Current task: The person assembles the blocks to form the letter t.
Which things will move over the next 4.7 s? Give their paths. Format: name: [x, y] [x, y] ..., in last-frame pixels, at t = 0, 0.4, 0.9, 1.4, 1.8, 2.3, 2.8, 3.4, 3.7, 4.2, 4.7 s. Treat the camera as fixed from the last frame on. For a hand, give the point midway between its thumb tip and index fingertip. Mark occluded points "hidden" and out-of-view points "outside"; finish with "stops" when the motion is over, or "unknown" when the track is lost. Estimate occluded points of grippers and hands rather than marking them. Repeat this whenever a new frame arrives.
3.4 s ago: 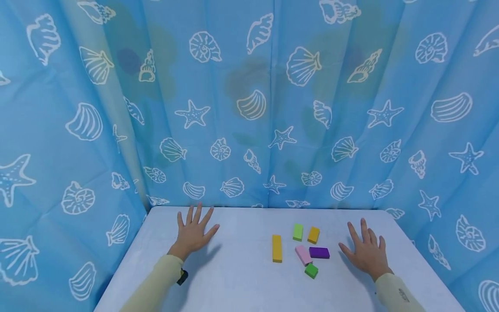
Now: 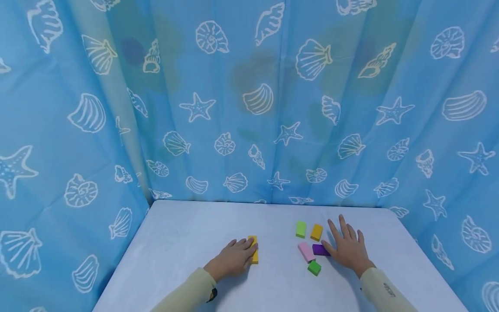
long yellow block: [253, 250] [248, 251] [242, 253] stops
pink block: [306, 252] [306, 252] [306, 252] [306, 252] [305, 252] [297, 249] [283, 245] [281, 244] [279, 245] [271, 241] [259, 235]
left hand: [260, 250] [254, 250] [249, 253] [245, 254] [245, 255] [245, 255] [244, 255] [245, 255] [245, 255] [246, 256] [249, 255]

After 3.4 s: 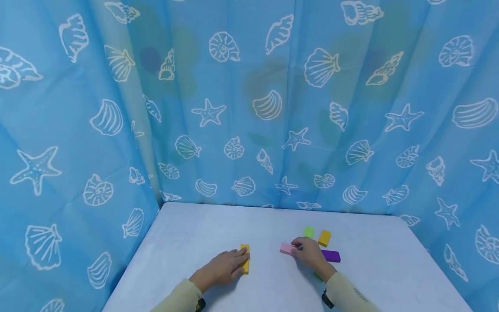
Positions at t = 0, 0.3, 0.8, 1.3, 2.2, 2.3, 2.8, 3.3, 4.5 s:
pink block: [288, 249] [286, 249] [278, 245] [266, 239] [247, 234] [245, 234] [243, 236] stops
right hand: [293, 243] [292, 242] [285, 239] [273, 234] [255, 229] [254, 229] stops

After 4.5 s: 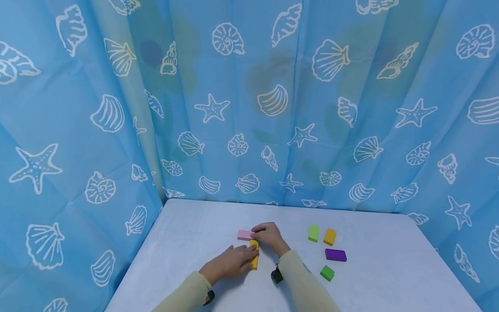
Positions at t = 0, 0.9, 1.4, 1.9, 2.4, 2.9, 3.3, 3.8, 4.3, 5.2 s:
right hand: [255, 230] [255, 231] [255, 231] [255, 230] [255, 230] [256, 228] [261, 225] [277, 222] [291, 222] [316, 223]

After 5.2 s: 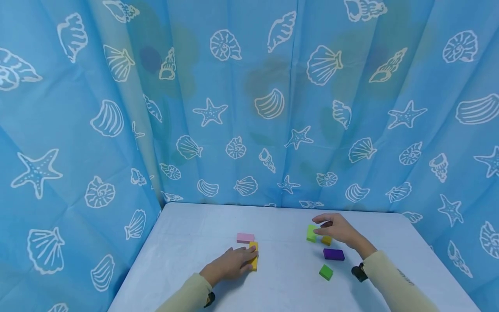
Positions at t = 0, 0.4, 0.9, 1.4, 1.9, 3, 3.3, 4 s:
right hand: [314, 224] [323, 226] [333, 233] [337, 244] stops

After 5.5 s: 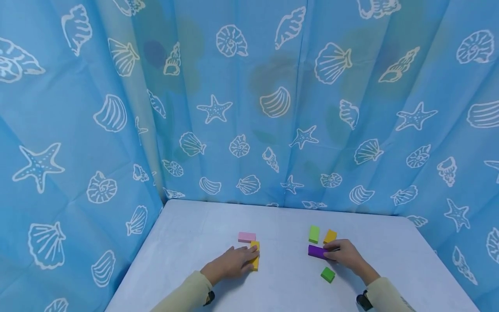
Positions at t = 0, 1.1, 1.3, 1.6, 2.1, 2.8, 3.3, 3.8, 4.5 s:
purple block: [318, 252] [300, 248] [298, 247] [293, 246] [289, 244] [281, 238] [278, 236] [275, 234] [270, 235]
right hand: [324, 247] [307, 243] [304, 242] [299, 240] [294, 237] [286, 231] [283, 229] [280, 228] [274, 229]

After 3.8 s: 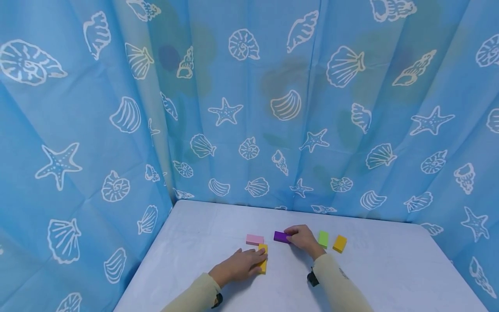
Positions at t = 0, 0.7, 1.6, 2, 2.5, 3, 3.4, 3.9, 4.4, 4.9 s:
purple block: [283, 237] [278, 238] [275, 239] stops
right hand: [288, 232] [282, 232] [278, 233] [277, 234] stops

